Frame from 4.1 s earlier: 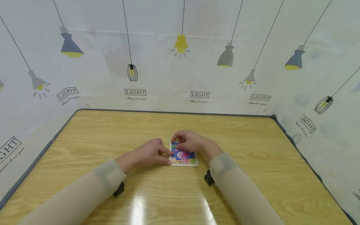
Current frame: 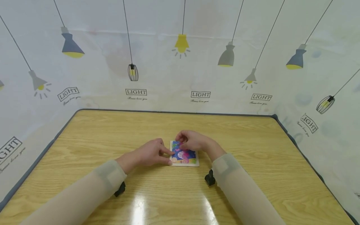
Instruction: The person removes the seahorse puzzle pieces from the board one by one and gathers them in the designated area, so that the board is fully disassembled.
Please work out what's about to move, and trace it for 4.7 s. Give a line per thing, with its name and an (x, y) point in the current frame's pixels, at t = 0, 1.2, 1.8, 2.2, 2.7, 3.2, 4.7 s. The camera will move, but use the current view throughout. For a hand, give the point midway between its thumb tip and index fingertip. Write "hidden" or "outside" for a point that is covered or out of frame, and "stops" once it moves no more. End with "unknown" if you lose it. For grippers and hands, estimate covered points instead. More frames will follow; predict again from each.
blue and green corner puzzle piece: (175, 144) (175, 144) (176, 140) (184, 137) (198, 135) (212, 135) (208, 131)
right hand: (179, 143) (177, 144) (179, 139) (185, 137) (199, 135) (212, 135) (208, 130)

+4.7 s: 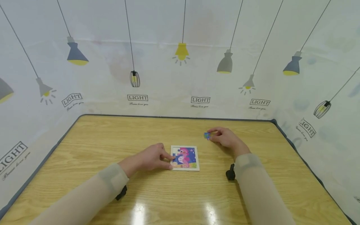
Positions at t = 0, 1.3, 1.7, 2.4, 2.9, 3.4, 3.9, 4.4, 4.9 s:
right hand: (208, 134) (207, 131) (207, 131) (208, 131) (209, 136) (194, 143) (184, 148) (182, 149) (182, 150)

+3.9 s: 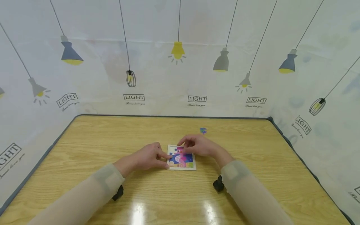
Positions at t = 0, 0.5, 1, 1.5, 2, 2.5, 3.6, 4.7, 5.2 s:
pink seahorse head puzzle piece: (180, 149) (180, 149) (180, 149) (181, 150) (181, 149) (181, 149) (182, 147) (182, 144) (197, 139)
right hand: (181, 147) (179, 149) (179, 149) (179, 149) (179, 149) (180, 148) (181, 146) (182, 143) (197, 137)

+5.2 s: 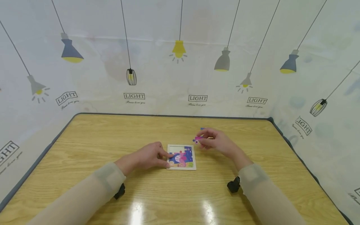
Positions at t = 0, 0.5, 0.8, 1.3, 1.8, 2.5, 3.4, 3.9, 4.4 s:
pink seahorse head puzzle piece: (198, 139) (212, 140) (218, 140) (221, 139) (220, 133) (217, 131) stops
right hand: (198, 137) (212, 139) (216, 139) (219, 138) (217, 132) (218, 130) stops

